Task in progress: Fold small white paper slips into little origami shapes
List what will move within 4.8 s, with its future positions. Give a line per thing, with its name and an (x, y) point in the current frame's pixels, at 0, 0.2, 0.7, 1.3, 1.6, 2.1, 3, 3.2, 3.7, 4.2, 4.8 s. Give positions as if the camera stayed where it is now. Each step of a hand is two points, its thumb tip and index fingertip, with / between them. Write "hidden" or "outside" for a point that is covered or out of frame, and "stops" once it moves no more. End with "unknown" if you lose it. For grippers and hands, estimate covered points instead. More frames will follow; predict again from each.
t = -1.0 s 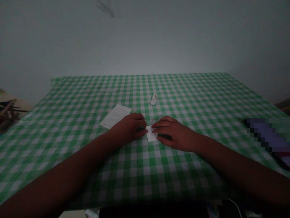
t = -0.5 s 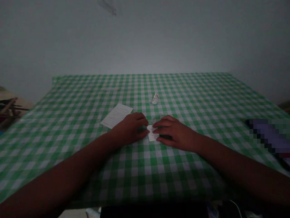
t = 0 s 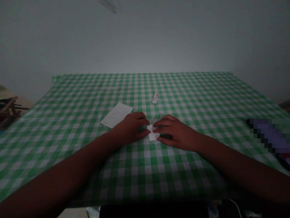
left hand: (149, 132)/(150, 127) (149, 132)/(150, 127) (149, 132)/(150, 127) (145, 131)/(149, 127) (144, 131)/(149, 130) (143, 135)/(149, 134) (146, 133)/(156, 130) (146, 134)/(156, 130) (151, 134)/(155, 131) stops
right hand: (158, 140)/(153, 134) (158, 140)/(153, 134) (158, 142)/(152, 134) (158, 145)/(150, 135) (158, 146)/(150, 135) (163, 130)/(156, 130) (160, 128)/(156, 129) (159, 127)/(157, 129) (161, 137)/(161, 140) (158, 128)/(158, 131) (158, 124)/(157, 127)

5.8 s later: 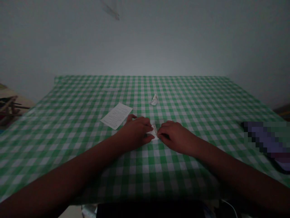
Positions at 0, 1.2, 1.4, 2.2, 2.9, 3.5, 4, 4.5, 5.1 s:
left hand: (152, 137)/(153, 133) (152, 138)/(153, 133) (151, 138)/(152, 133) (154, 142)/(156, 136) (154, 143)/(156, 136) stops
right hand: (159, 135)/(158, 139) (158, 133)/(158, 137) (159, 135)/(159, 138) (159, 133)/(159, 134) (160, 130)/(160, 132) (160, 132)/(160, 134) (161, 138)/(161, 139) (161, 139)/(161, 140) (162, 143)/(160, 145)

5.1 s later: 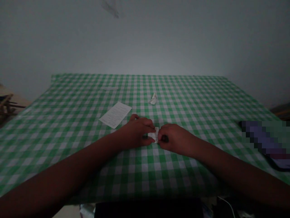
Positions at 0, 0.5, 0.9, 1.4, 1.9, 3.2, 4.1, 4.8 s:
left hand: (153, 142)/(156, 137) (152, 142)/(156, 136) (153, 142)/(156, 136) (153, 142)/(155, 136) (152, 142)/(155, 135) (152, 142)/(156, 136) (153, 142)/(156, 135) (148, 132)/(151, 129)
right hand: (161, 142)/(159, 144) (160, 140)/(159, 142) (161, 139)/(160, 141) (160, 136)/(160, 138) (160, 133)/(160, 135) (159, 137)/(158, 138) (160, 135)/(160, 137) (161, 128)/(155, 126)

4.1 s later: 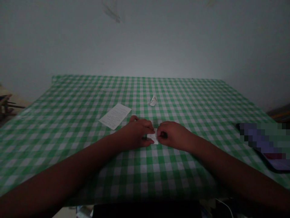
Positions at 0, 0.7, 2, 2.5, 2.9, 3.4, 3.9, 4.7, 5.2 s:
left hand: (152, 143)/(155, 136) (147, 133)/(150, 130) (140, 138)/(147, 137) (144, 139)/(146, 138) (143, 139)/(149, 138) (144, 138)/(148, 139) (148, 138)/(149, 135) (146, 142)/(151, 135) (148, 138)/(150, 136)
right hand: (158, 137)/(159, 138) (159, 129)/(154, 128) (156, 143)/(154, 139) (157, 143)/(154, 141) (155, 144)/(152, 136) (162, 139)/(163, 140) (156, 141)/(160, 138) (164, 131)/(165, 132) (166, 132)/(167, 133)

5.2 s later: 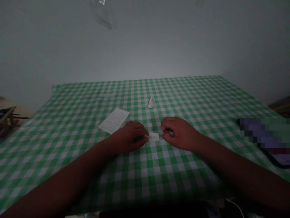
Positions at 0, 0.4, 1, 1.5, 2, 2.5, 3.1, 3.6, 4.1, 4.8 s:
left hand: (147, 140)/(150, 138) (148, 137)/(150, 136) (148, 136)/(150, 136) (148, 138)/(149, 135) (146, 135)/(146, 131) (146, 132)/(146, 133) (146, 141)/(149, 139) (146, 143)/(150, 139) (146, 142)/(149, 133) (144, 137)/(150, 132)
right hand: (165, 133)/(166, 135) (163, 137)/(159, 137) (157, 137)/(156, 135) (157, 132)/(158, 134) (157, 133)/(158, 135) (158, 130)/(158, 133) (154, 144)/(153, 144) (162, 142)/(162, 143) (163, 142)/(168, 144) (159, 136)/(157, 130)

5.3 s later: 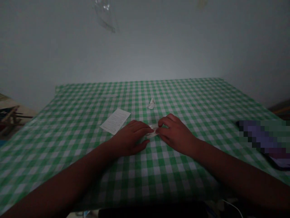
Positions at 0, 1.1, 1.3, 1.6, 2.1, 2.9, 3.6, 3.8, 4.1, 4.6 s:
left hand: (147, 142)/(154, 133) (145, 141)/(152, 136) (145, 142)/(152, 136) (145, 144)/(149, 139) (143, 147)/(144, 144) (146, 139)/(147, 138) (145, 139)/(149, 139) (145, 139)/(149, 138) (145, 141)/(151, 141) (144, 142)/(151, 143)
right hand: (159, 133)/(156, 134) (160, 138)/(156, 137) (160, 142)/(155, 140) (158, 148)/(152, 140) (159, 149)/(152, 139) (158, 139)/(155, 136) (160, 142)/(153, 137) (159, 141)/(154, 137) (158, 140)/(153, 139) (153, 136)/(152, 135)

